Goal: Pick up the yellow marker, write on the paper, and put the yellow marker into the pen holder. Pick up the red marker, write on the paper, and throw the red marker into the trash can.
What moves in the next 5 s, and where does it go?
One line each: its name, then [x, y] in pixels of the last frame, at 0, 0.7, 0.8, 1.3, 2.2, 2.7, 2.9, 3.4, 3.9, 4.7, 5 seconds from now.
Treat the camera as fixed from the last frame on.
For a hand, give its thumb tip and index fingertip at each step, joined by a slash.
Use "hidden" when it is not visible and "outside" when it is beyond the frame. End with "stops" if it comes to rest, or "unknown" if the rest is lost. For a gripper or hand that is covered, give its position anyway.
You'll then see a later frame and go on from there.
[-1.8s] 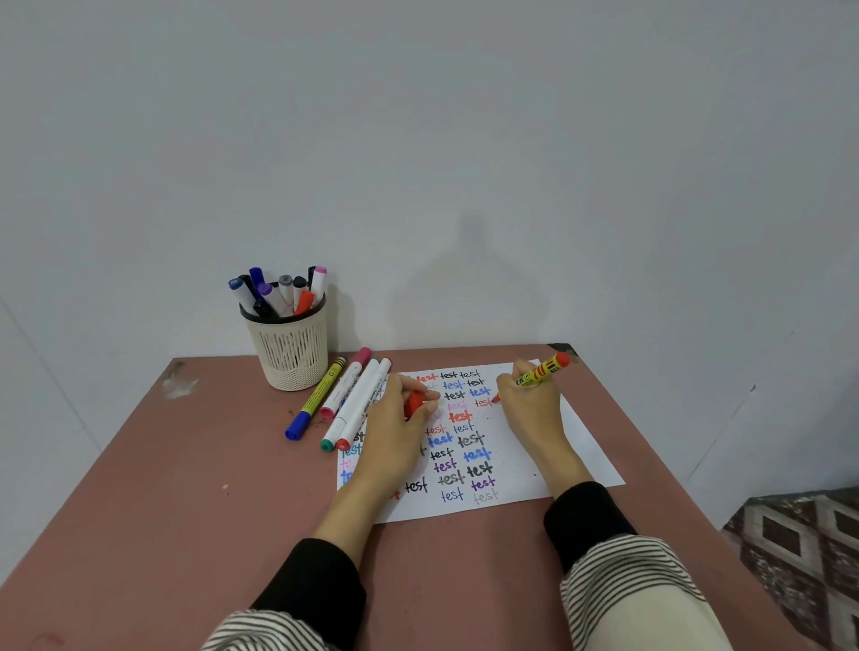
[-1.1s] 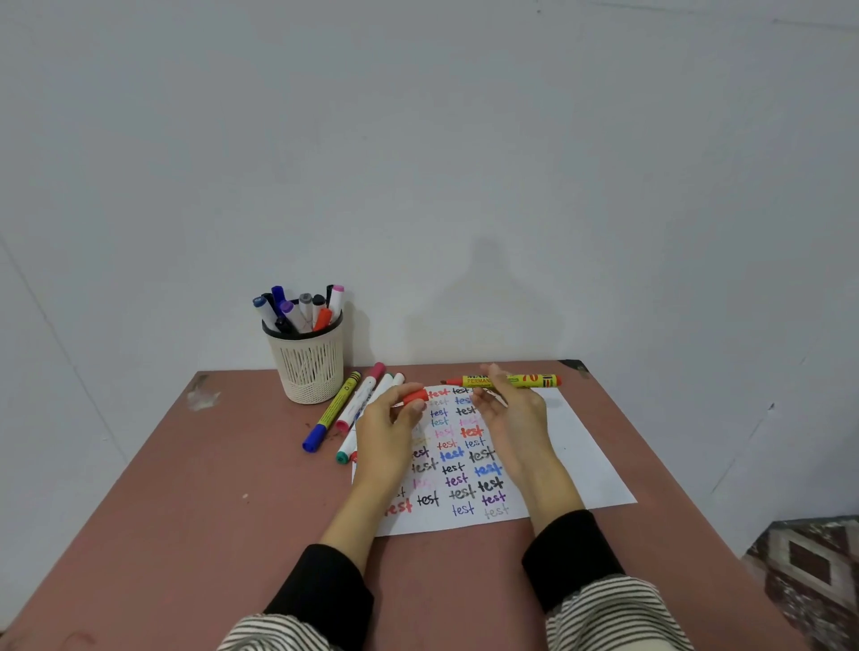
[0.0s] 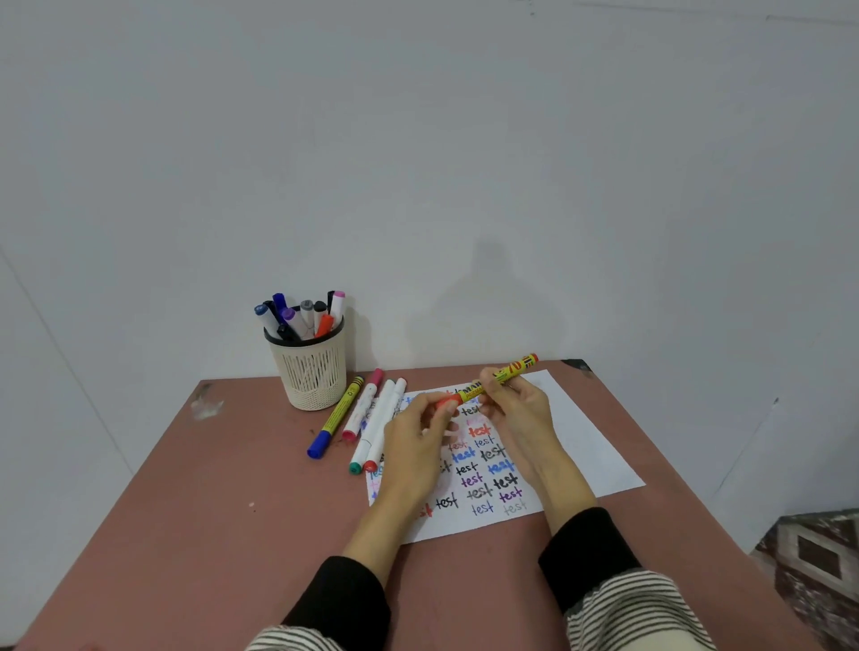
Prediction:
yellow marker with red end: [489, 381] [327, 340] [286, 315] hidden hidden hidden hidden hidden hidden hidden hidden
red-orange marker cap: [447, 403] [295, 337] [296, 336] [299, 332] stops
white marker with red ends: [385, 424] [385, 424] [385, 424] [385, 424] [415, 390] [466, 408] [503, 395] [485, 405] [492, 406] [543, 400] [543, 397]
left hand: [451, 400]/[457, 398] [288, 344]/[299, 310] [247, 307]/[257, 265] [284, 325]/[298, 285] [408, 399]/[397, 395] [423, 410]/[414, 370] [405, 409]/[415, 385] [449, 425]/[442, 439] [462, 433]/[447, 447] [415, 403]/[420, 415] [416, 402]/[419, 417]
right hand: [481, 373]/[479, 379] [454, 416]/[451, 394] [452, 416]/[450, 395] [453, 417]/[450, 395] [471, 402]/[467, 378] [486, 400]/[482, 386] [495, 380]/[480, 382] [474, 389]/[490, 402] [481, 376]/[484, 402] [501, 398]/[515, 422] [504, 406]/[514, 420]

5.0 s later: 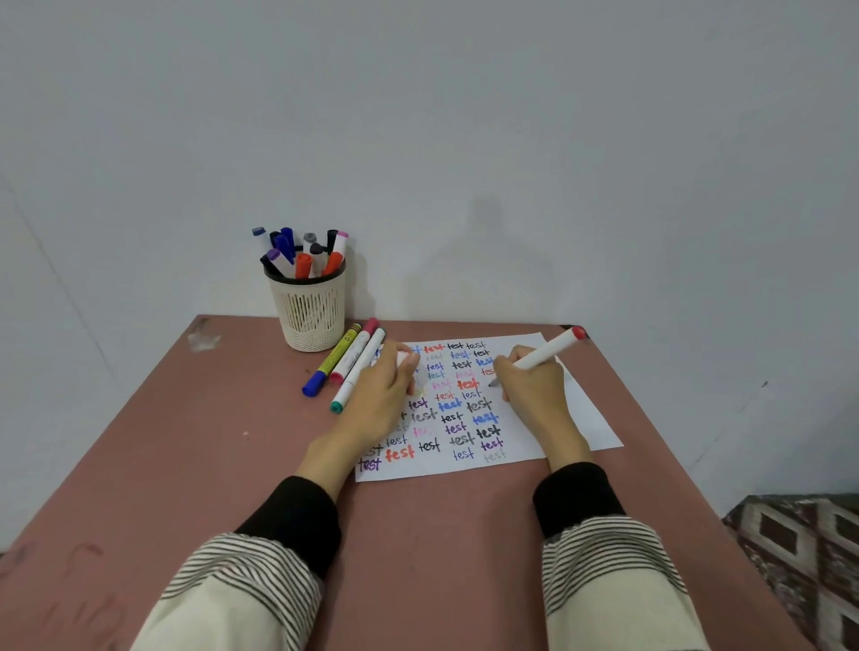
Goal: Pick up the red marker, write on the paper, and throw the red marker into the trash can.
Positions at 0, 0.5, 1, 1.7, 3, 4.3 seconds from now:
white marker with red ends: [540, 356] [538, 359] [540, 359] [544, 354] [500, 349] [686, 400]
white cap of the red marker: [404, 357] [404, 358] [403, 359] [406, 361] [424, 350] [620, 371]
left hand: [413, 350]/[415, 365] [415, 350]/[416, 364] [416, 350]/[417, 364] [420, 353]/[419, 369] [425, 354]/[428, 345] [568, 421]/[568, 405]
right hand: [500, 362]/[509, 377] [500, 360]/[511, 381] [503, 359]/[514, 380] [511, 353]/[524, 375] [492, 327]/[495, 343] [679, 381]/[689, 395]

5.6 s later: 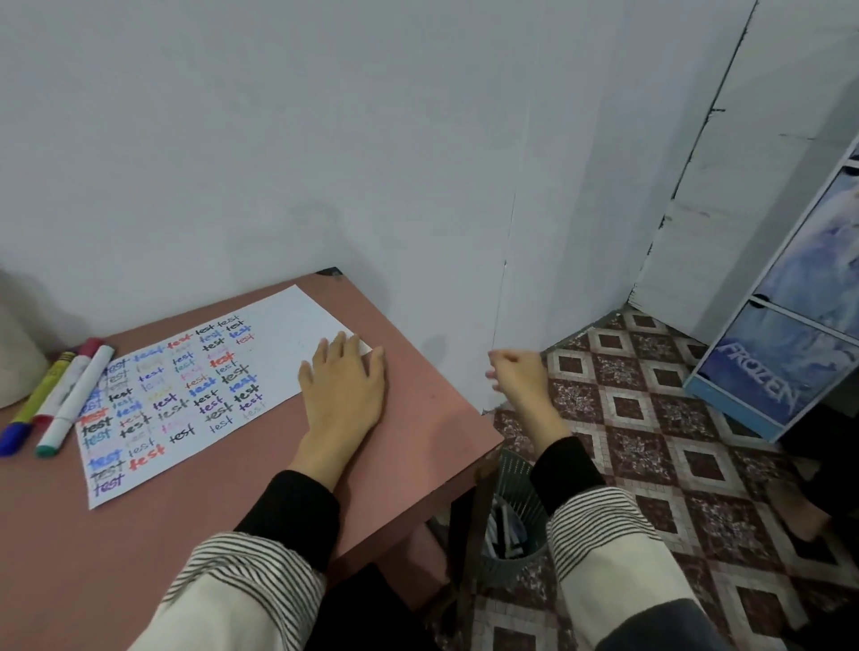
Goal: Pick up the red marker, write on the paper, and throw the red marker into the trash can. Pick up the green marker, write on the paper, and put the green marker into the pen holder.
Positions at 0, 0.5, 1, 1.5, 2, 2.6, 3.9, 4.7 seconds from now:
white marker with green ends: [77, 400] [77, 400] [96, 376] [165, 346] [172, 336] [259, 301] [257, 305] [262, 299]
left hand: [374, 347]/[358, 338] [136, 383]/[142, 369] [102, 384]/[85, 384] [150, 371]/[153, 377] [162, 371]/[166, 380] [114, 369]/[121, 381] [124, 371]/[126, 381] [123, 370]/[127, 380]
right hand: [496, 358]/[485, 367] [277, 333]/[285, 315] [224, 334]/[243, 315] [197, 313]/[211, 326] [187, 304]/[201, 324] [234, 293]/[231, 307] [240, 322]/[256, 331] [249, 321]/[259, 328]

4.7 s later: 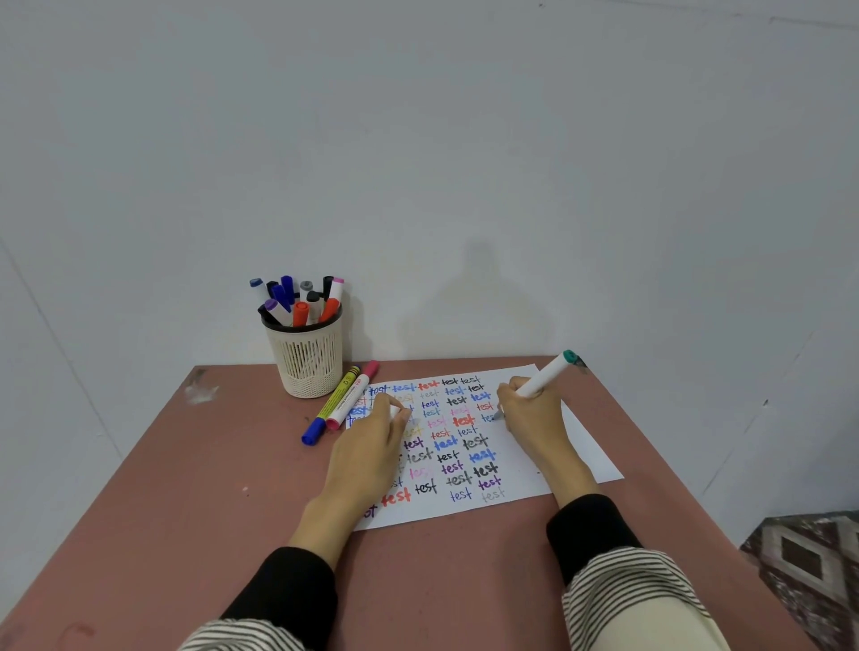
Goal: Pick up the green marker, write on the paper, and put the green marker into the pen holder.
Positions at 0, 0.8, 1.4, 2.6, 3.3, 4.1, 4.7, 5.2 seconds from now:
white marker with green ends: [538, 381] [539, 380] [524, 372] [474, 393] [468, 396] [386, 382] [329, 365] [281, 287]
white cap of the green marker: [395, 411] [395, 411] [389, 386] [421, 413] [415, 417] hidden hidden hidden
left hand: [405, 405]/[400, 413] [405, 406]/[400, 411] [389, 389]/[396, 363] [418, 408]/[431, 415] [411, 413]/[425, 421] [361, 363]/[365, 356] [313, 360]/[312, 344] [278, 270]/[260, 248]
right hand: [505, 392]/[517, 404] [510, 386]/[524, 402] [523, 339]/[486, 355] [464, 371]/[475, 391] [458, 377]/[466, 393] [459, 388]/[456, 389] [445, 415]/[448, 390] [445, 414]/[446, 390]

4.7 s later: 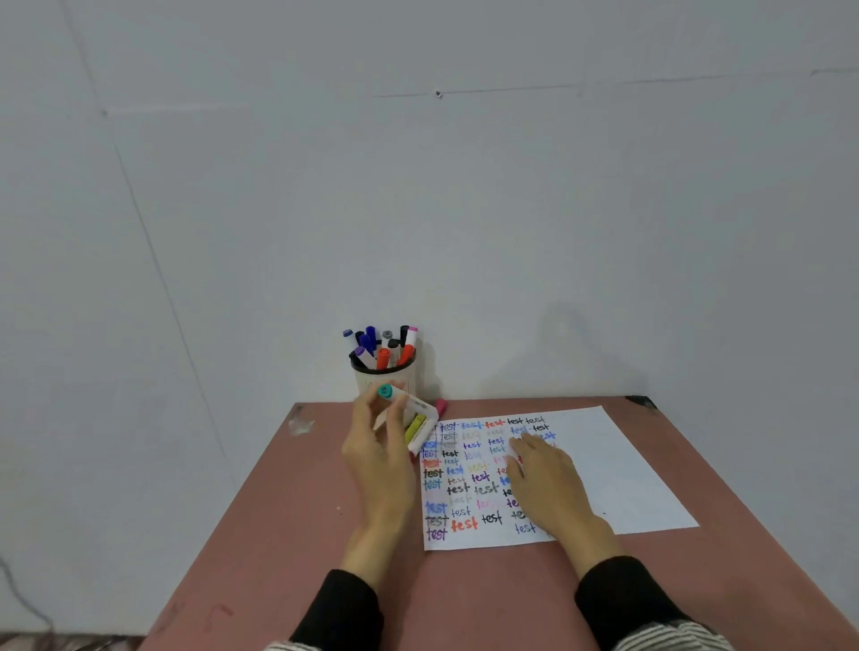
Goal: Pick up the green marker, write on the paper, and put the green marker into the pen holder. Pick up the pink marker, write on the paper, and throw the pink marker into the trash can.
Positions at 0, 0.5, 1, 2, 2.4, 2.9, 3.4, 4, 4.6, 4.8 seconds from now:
white marker with green ends: [409, 401] [370, 338] [379, 355] stops
white marker with pink ends: [424, 431] [424, 431] [424, 431] [486, 429] [564, 416] [513, 436] [538, 458] [530, 442] [594, 427] [591, 430]
pink marker cap: [440, 407] [440, 407] [440, 407] [505, 406] [534, 405] [475, 444] hidden hidden [439, 433] [443, 433]
left hand: [397, 397]/[396, 384] [368, 324]/[355, 308] [402, 402]/[399, 381] [467, 432]/[473, 419] [442, 421]/[442, 401] [490, 448]/[484, 443] [525, 459]/[504, 475] [520, 459]/[497, 478] [454, 420]/[450, 445] [454, 423]/[455, 444]
right hand: [510, 451]/[513, 428] [511, 450]/[511, 428] [509, 449]/[509, 427] [502, 450]/[504, 422] [562, 398]/[541, 405] [511, 410]/[531, 434] [575, 389]/[588, 440] [532, 390]/[504, 405] [555, 414]/[563, 437] [550, 423]/[566, 450]

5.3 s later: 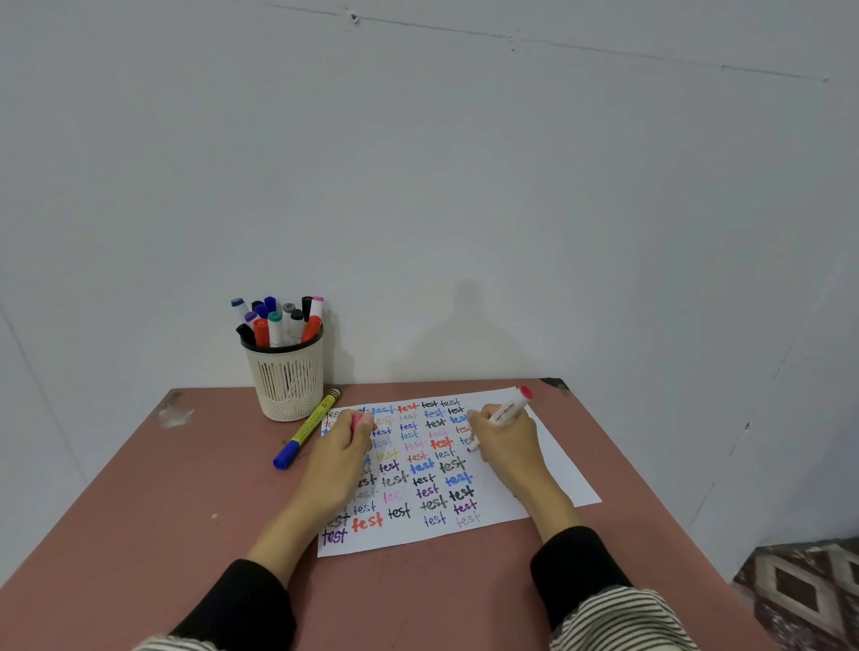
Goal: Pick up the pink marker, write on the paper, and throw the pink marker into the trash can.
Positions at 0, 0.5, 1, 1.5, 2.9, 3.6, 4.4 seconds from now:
white marker with pink ends: [503, 415] [501, 415] [502, 416] [507, 416] [509, 412] [545, 404] [448, 403]
pink marker cap: [356, 421] [356, 421] [357, 420] [357, 421] [356, 421] [362, 420] [380, 414]
left hand: [367, 409]/[369, 434] [368, 410]/[367, 436] [369, 410]/[366, 438] [368, 409]/[367, 437] [370, 411]/[370, 437] [379, 411]/[387, 413] [388, 422]/[390, 407]
right hand: [472, 414]/[480, 432] [471, 418]/[482, 437] [477, 423]/[487, 437] [478, 419]/[489, 436] [488, 415]/[502, 433] [508, 372]/[516, 392] [435, 399]/[442, 406]

